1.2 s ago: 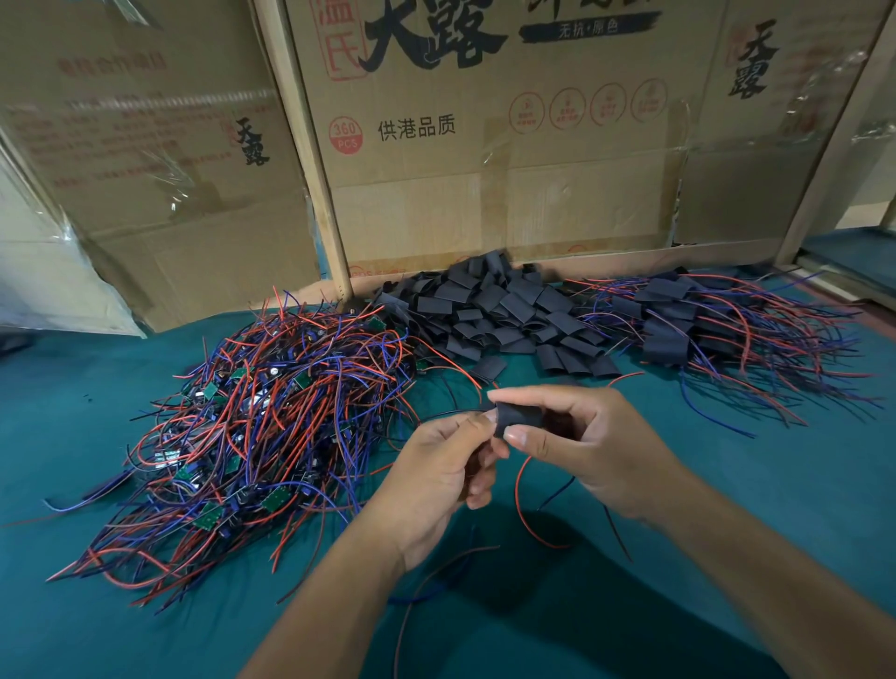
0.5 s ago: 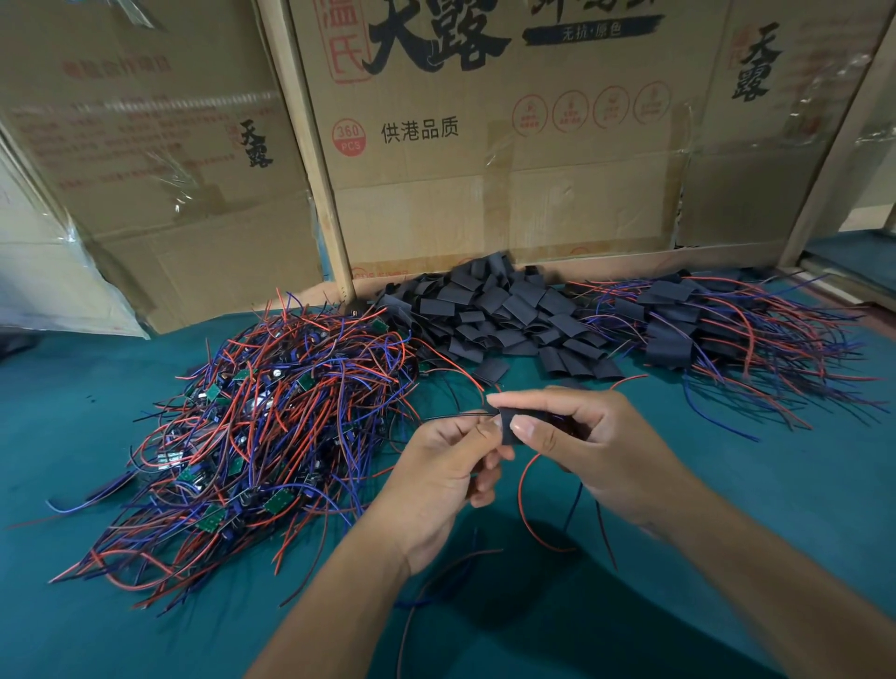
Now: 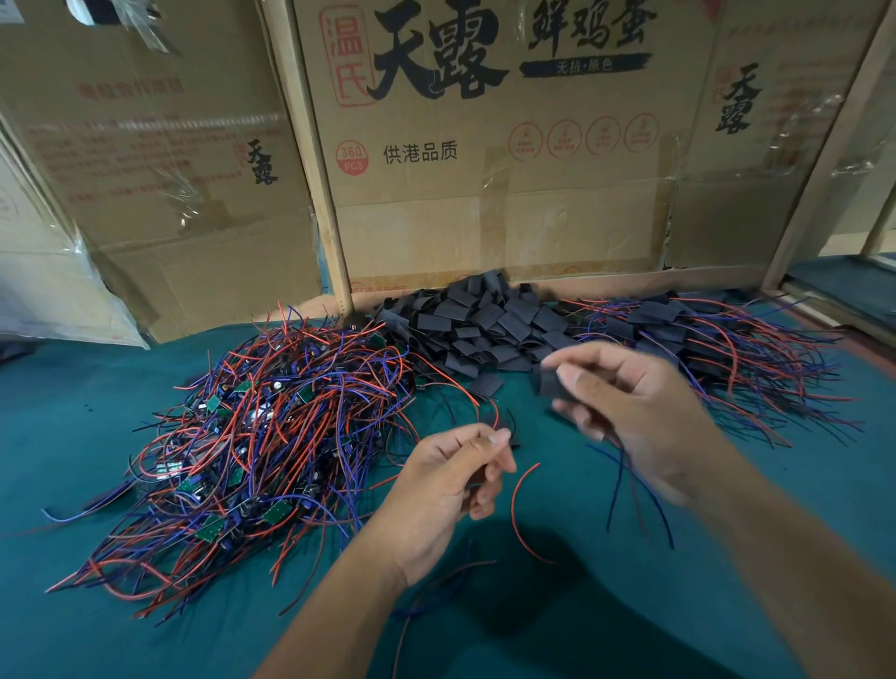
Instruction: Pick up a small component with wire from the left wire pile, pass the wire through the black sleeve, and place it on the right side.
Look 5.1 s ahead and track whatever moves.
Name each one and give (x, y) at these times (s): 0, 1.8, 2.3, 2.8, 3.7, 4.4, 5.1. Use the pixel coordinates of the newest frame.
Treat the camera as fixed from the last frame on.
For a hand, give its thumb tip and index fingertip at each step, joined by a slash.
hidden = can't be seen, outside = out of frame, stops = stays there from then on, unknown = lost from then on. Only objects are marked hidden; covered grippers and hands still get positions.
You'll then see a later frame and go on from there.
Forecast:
small circuit board with wires: hidden (267, 515) (303, 495) (431, 389) (483, 411) (416, 390) (410, 392)
right hand: (558, 378)/(543, 371) (270, 508)/(295, 493) (296, 497)/(334, 483) (422, 404)/(435, 401) (492, 411)/(475, 436) (562, 409)/(552, 415) (555, 415)/(570, 408)

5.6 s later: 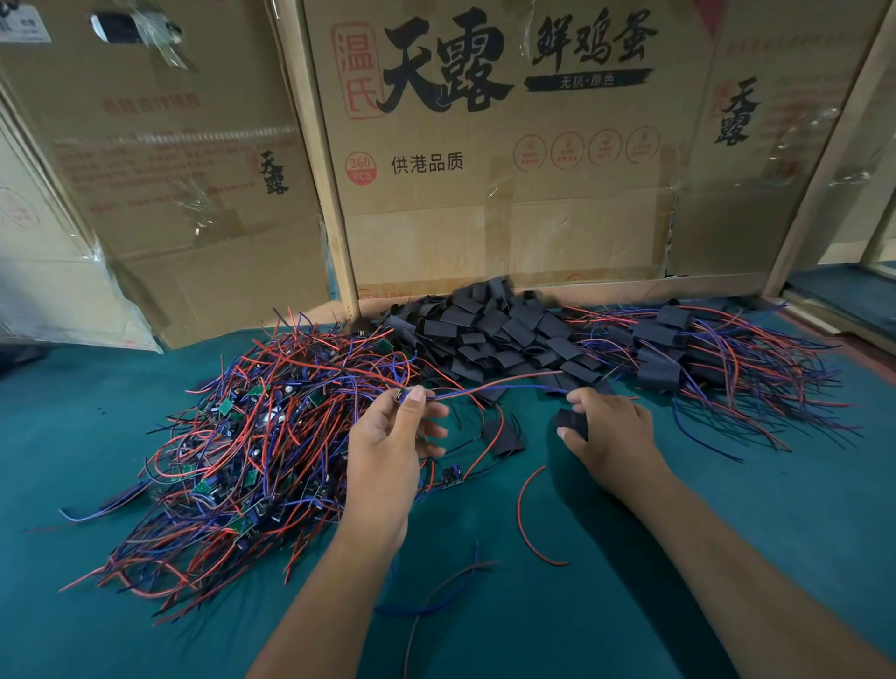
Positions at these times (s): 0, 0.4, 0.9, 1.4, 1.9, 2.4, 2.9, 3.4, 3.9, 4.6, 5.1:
small circuit board with wires: (405, 396) (388, 394) (392, 411) (379, 404) (379, 406) (378, 411) (380, 412) (384, 415) (459, 424) (482, 439) (491, 439)
flat black sleeve: (571, 424) (561, 390) (556, 393) (555, 395) (552, 410) (552, 412) (554, 407) (549, 409) (522, 430) (517, 436) (514, 440)
left hand: (414, 391)/(433, 405) (396, 387)/(415, 403) (426, 400)/(417, 408) (422, 394)/(405, 399) (423, 396)/(408, 405) (418, 396)/(416, 406) (420, 396)/(416, 405) (424, 400)/(424, 406) (453, 404)/(487, 420) (478, 424)/(475, 438) (485, 429)/(482, 444)
right hand: (562, 421)/(571, 392) (556, 407)/(554, 379) (555, 411)/(548, 373) (556, 419)/(547, 375) (547, 427)/(537, 371) (546, 433)/(535, 375) (543, 427)/(539, 368) (537, 431)/(534, 374) (510, 448)/(508, 395) (503, 452)/(499, 399) (500, 458)/(495, 404)

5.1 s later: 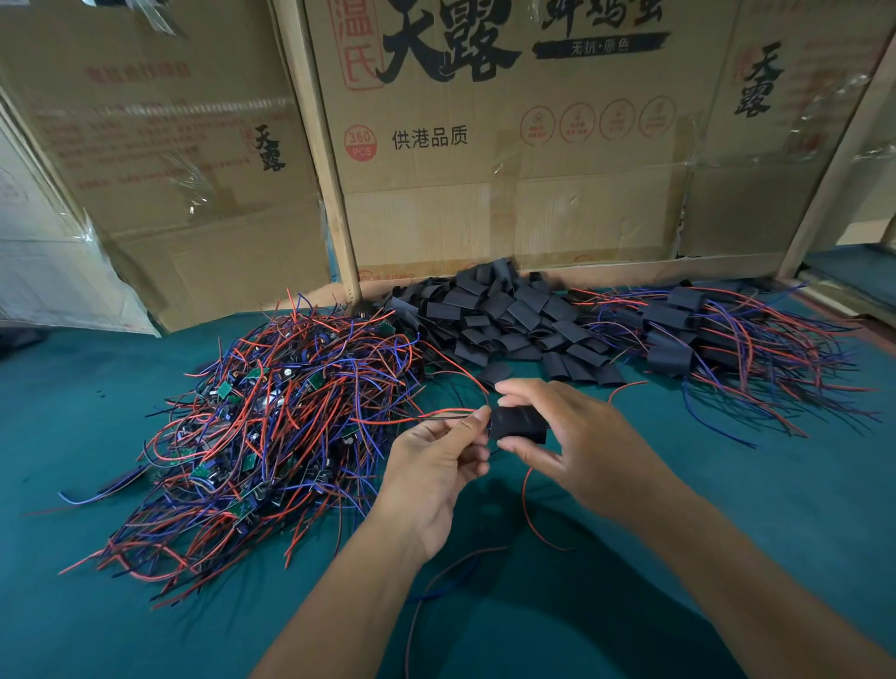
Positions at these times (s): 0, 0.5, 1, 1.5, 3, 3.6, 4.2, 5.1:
small circuit board with wires: (496, 423) (502, 421) (507, 425) (514, 427) (556, 366) hidden hidden hidden
flat black sleeve: (519, 424) (520, 420) (520, 425) (525, 427) (562, 366) (649, 319) (713, 285) (713, 285)
left hand: (490, 412)/(486, 428) (486, 414)/(494, 426) (502, 423)/(503, 424) (506, 419)/(494, 421) (500, 406)/(519, 426) (485, 415)/(502, 443) (466, 423)/(468, 435) (459, 432)/(473, 440)
right hand: (505, 442)/(500, 387) (505, 437)/(504, 385) (500, 445)/(502, 396) (520, 422)/(526, 430) (559, 358)/(571, 377) (715, 273)/(759, 275) (397, 333)/(408, 340) (387, 325)/(388, 317)

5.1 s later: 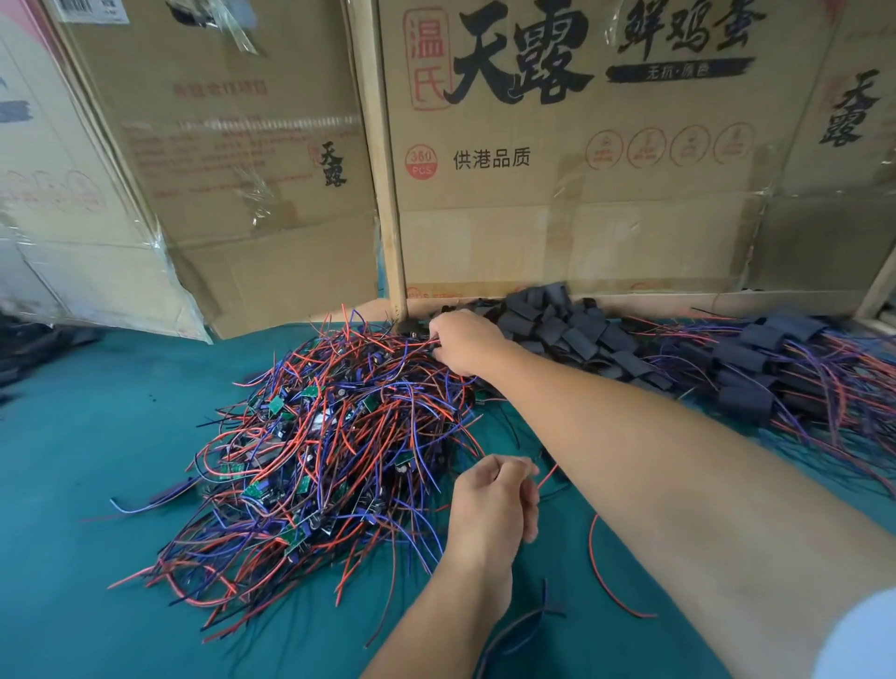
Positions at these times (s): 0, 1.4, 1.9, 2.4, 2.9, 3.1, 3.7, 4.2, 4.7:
small circuit board with thin wire: hidden (600, 448) (603, 454) (603, 501) (596, 537) (597, 538) (600, 564) (604, 585) (604, 585)
left hand: (520, 470)/(536, 480) (583, 451)/(585, 452) (546, 437)/(536, 447) (403, 407)/(414, 446) (355, 401)/(347, 410) (365, 408)/(353, 406) (395, 401)/(366, 392) (374, 389)/(357, 393) (521, 385)/(537, 359)
right hand: (439, 346)/(439, 337) (605, 453)/(591, 426) (604, 465)/(605, 445) (596, 510)/(600, 492) (585, 541)/(594, 521) (580, 530)/(590, 517) (586, 570)/(589, 547) (594, 508)/(604, 502) (599, 477)/(610, 480)

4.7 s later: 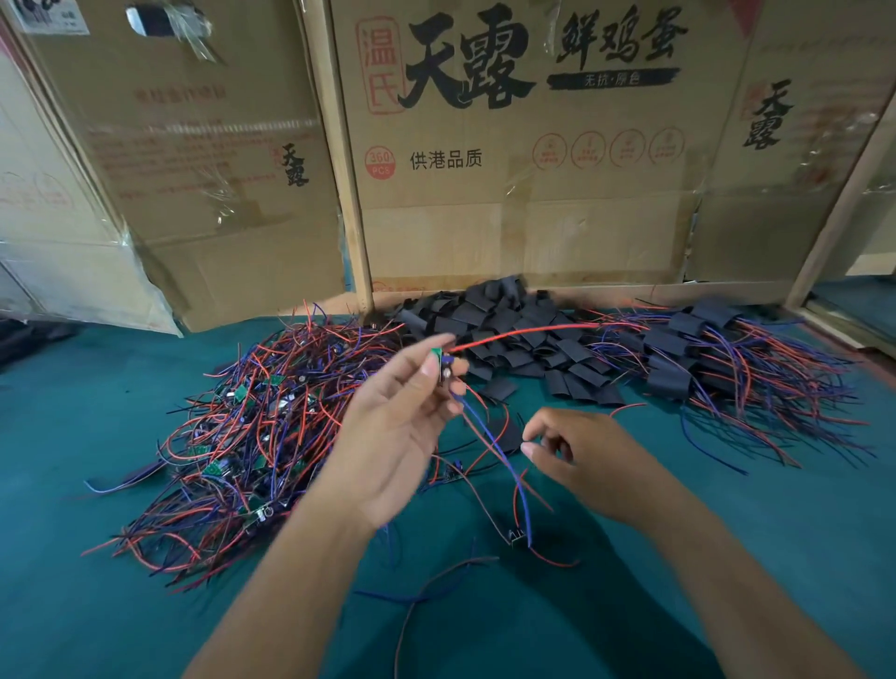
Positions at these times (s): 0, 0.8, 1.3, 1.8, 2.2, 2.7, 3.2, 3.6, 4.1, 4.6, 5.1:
small circuit board with wires: (444, 365) (421, 400) (423, 408) (426, 401) (429, 399) (437, 398) (408, 401) (419, 409) (409, 414) (381, 421) (360, 427)
flat black sleeve: (500, 389) (500, 389) (496, 393) (501, 371) (483, 457) (478, 477) (596, 373) (496, 505) (500, 502) (514, 510) (552, 451)
left hand: (439, 366)/(457, 344) (413, 396)/(456, 399) (415, 404)/(454, 400) (419, 400)/(446, 392) (427, 396)/(456, 396) (437, 395)/(462, 402) (399, 379)/(422, 404) (414, 381)/(439, 414) (462, 409)/(464, 421) (475, 421)/(497, 431) (445, 404)/(469, 415)
right hand: (523, 448)/(533, 451) (553, 419)/(549, 430) (503, 398)/(487, 382) (511, 365)/(521, 381) (493, 449)/(489, 465) (472, 451)/(459, 465) (596, 390)/(590, 365) (487, 523)/(490, 488) (486, 524)/(491, 483) (500, 530)/(507, 498) (540, 471)/(533, 444)

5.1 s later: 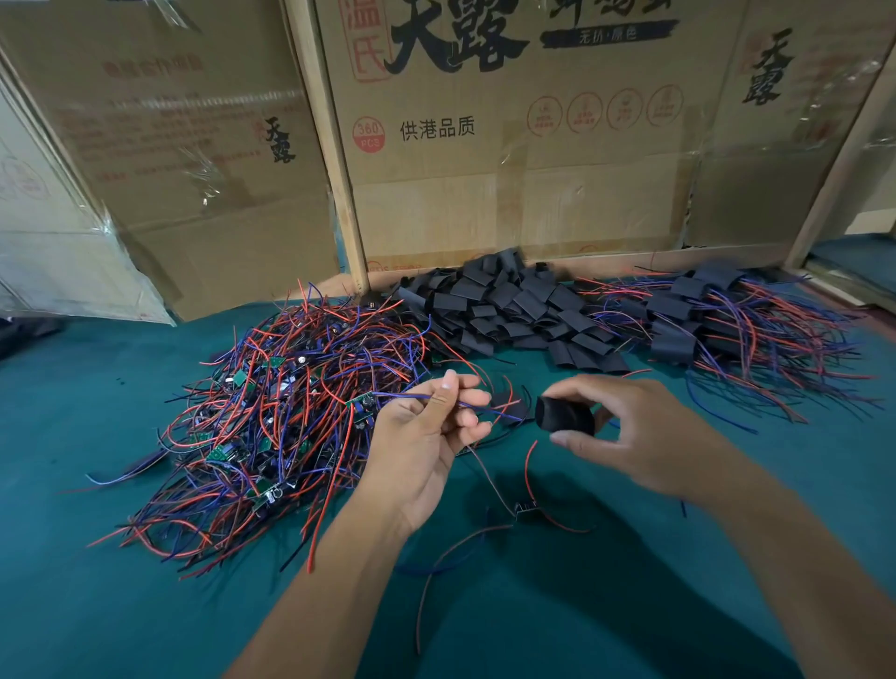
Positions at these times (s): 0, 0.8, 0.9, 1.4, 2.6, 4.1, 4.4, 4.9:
small circuit board with wires: (367, 402) (371, 408) (380, 409) (424, 416) (483, 417) (508, 424) (509, 427) (522, 434)
flat black sleeve: (564, 416) (542, 415) (539, 417) (522, 437) (564, 443) (535, 435) (536, 434) (542, 436)
left hand: (452, 375)/(477, 385) (464, 384)/(487, 397) (467, 387)/(493, 403) (479, 392)/(520, 429) (481, 399)/(472, 417) (510, 409)/(509, 452) (500, 417)/(499, 430) (503, 425)/(506, 438)
right hand: (552, 437)/(544, 411) (531, 432)/(531, 391) (532, 434)/(530, 393) (507, 454)/(500, 418) (544, 453)/(571, 446) (510, 439)/(528, 412) (515, 442)/(532, 419) (519, 436)/(526, 440)

